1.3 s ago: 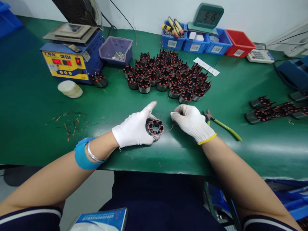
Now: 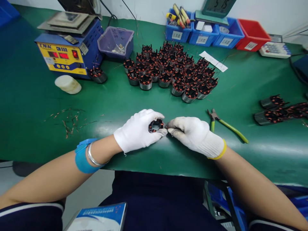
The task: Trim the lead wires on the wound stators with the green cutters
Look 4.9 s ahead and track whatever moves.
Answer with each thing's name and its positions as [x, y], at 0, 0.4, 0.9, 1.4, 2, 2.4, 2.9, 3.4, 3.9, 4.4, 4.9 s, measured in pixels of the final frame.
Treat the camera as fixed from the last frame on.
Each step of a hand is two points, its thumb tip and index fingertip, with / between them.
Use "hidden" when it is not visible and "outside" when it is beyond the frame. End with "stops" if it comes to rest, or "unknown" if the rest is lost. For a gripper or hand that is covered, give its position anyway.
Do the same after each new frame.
copper-wound stator: [156, 126] [159, 128] [160, 129] [159, 132] [159, 133] [156, 131] [164, 122] [161, 133] [160, 141] [156, 129] [155, 129]
left hand: [165, 131]/[163, 120] [161, 131]/[163, 124] [160, 130]/[162, 127] [160, 135]/[163, 133] [161, 136]/[163, 132] [165, 139]/[166, 110] [162, 143]/[165, 116] [163, 114]/[163, 143] [162, 154]/[151, 153] [162, 136]/[162, 116] [162, 137]/[161, 120]
right hand: [170, 129]/[166, 128] [173, 120]/[172, 120] [169, 131]/[164, 132] [176, 137]/[172, 137] [161, 136]/[166, 140] [162, 135]/[166, 140] [173, 130]/[174, 133] [171, 132]/[176, 136] [172, 137]/[176, 139] [170, 128]/[172, 134] [175, 128]/[171, 128]

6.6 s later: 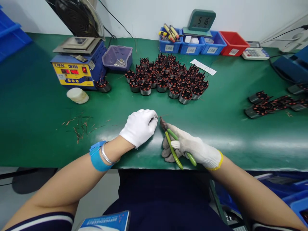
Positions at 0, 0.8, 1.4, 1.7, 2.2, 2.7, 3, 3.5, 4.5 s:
green-handled cutters: [173, 141] [170, 137] [206, 118] stops
copper-wound stator: [152, 121] [149, 119] [151, 124] [232, 111] [244, 113] stops
copper-wound stator: [103, 85] [103, 85] [103, 85] [103, 83] [127, 100] [154, 129] [152, 126] [155, 127] [158, 127]
left hand: [154, 118]/[154, 119] [159, 120]/[154, 116] [130, 93]/[117, 86] [123, 90]/[103, 76] [136, 102]/[125, 90] [155, 140]/[152, 98] [157, 133]/[154, 98] [163, 132]/[153, 102] [160, 138]/[157, 100]
right hand: [168, 147]/[162, 125] [165, 142]/[161, 122] [149, 129]/[147, 113] [221, 110]/[233, 97] [163, 150]/[162, 140] [164, 127]/[160, 115] [162, 122]/[162, 125] [164, 123]/[165, 123] [173, 121]/[168, 113]

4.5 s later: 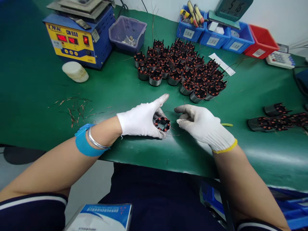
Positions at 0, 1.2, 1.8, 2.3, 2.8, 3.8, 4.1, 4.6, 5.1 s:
copper-wound stator: [162, 124] [160, 126] [161, 126] [163, 126] [161, 127] [162, 129] [161, 127] [175, 113] [169, 129]
left hand: [165, 137]/[168, 93] [162, 113]/[152, 107] [165, 130]/[168, 122] [167, 130]/[167, 125] [162, 131]/[168, 124] [169, 153]/[176, 107] [163, 94]/[166, 105] [173, 135]/[173, 108] [176, 113]/[168, 126]
right hand: [181, 119]/[176, 110] [171, 129]/[171, 132] [173, 126]/[174, 132] [177, 118]/[176, 120] [174, 133]/[171, 133] [165, 130]/[170, 135] [169, 130]/[172, 132] [186, 120]/[186, 125] [180, 126]/[183, 130]

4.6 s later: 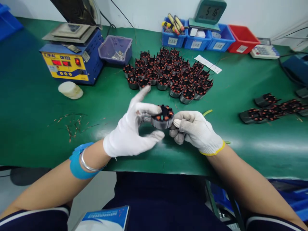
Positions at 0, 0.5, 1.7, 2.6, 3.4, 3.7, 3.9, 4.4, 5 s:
green-handled cutters: [207, 114] [207, 114] [207, 114] [207, 114] [207, 114] [207, 114] [207, 114] [190, 136] [195, 131]
copper-wound stator: [163, 117] [159, 134] [154, 127] [150, 136] [156, 133] [154, 136] [150, 134] [146, 125] [149, 126]
left hand: [162, 138]/[158, 113] [163, 117]/[160, 130] [148, 111]/[143, 126] [163, 124]/[164, 119] [161, 136]/[159, 125] [161, 137]/[157, 129] [157, 137]/[152, 128] [154, 125]/[150, 125] [152, 124]/[153, 126]
right hand: [172, 123]/[174, 127] [168, 129]/[173, 132] [166, 128]/[169, 131] [168, 132]/[169, 105] [164, 137]/[161, 128] [161, 134]/[164, 138] [183, 129]/[185, 134] [188, 153]/[200, 125] [199, 140]/[201, 128]

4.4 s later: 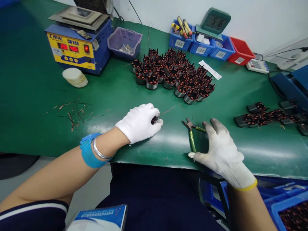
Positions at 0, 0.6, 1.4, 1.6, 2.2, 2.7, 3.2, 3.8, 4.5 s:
green-handled cutters: [194, 133] [197, 129] [180, 142] [178, 140] [176, 133] [176, 133] [176, 133] [193, 132] [226, 132]
copper-wound stator: [155, 119] [155, 120] [155, 120] [156, 120] [141, 122] [239, 116] [244, 115] stops
left hand: [160, 120]/[155, 121] [158, 120]/[158, 122] [158, 120]/[157, 121] [158, 120]/[157, 122] [146, 83]/[144, 89] [158, 97]/[154, 99] [160, 100]/[156, 101] [172, 115]/[169, 96] [183, 119]/[165, 97]
right hand: [189, 150]/[202, 125] [200, 138]/[201, 128] [171, 141]/[160, 125] [170, 141]/[159, 130] [140, 133]/[141, 111] [233, 116]/[243, 110] [192, 117]/[187, 108] [192, 153]/[193, 132] [217, 137]/[220, 129]

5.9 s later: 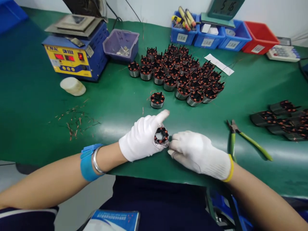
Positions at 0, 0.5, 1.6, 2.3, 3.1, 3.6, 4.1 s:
copper-wound stator: [161, 136] [163, 141] [163, 134] [167, 141] [161, 138] [161, 138] [161, 141]
left hand: [166, 139]/[167, 111] [170, 143]/[169, 112] [169, 144]/[158, 101] [167, 151]/[168, 108] [160, 147]/[167, 112] [152, 123]/[154, 127] [169, 149]/[173, 134]
right hand: [173, 151]/[175, 151] [175, 135]/[172, 136] [171, 127]/[169, 107] [174, 135]/[166, 121] [171, 144]/[171, 139] [173, 145]/[175, 145] [172, 145]/[173, 147]

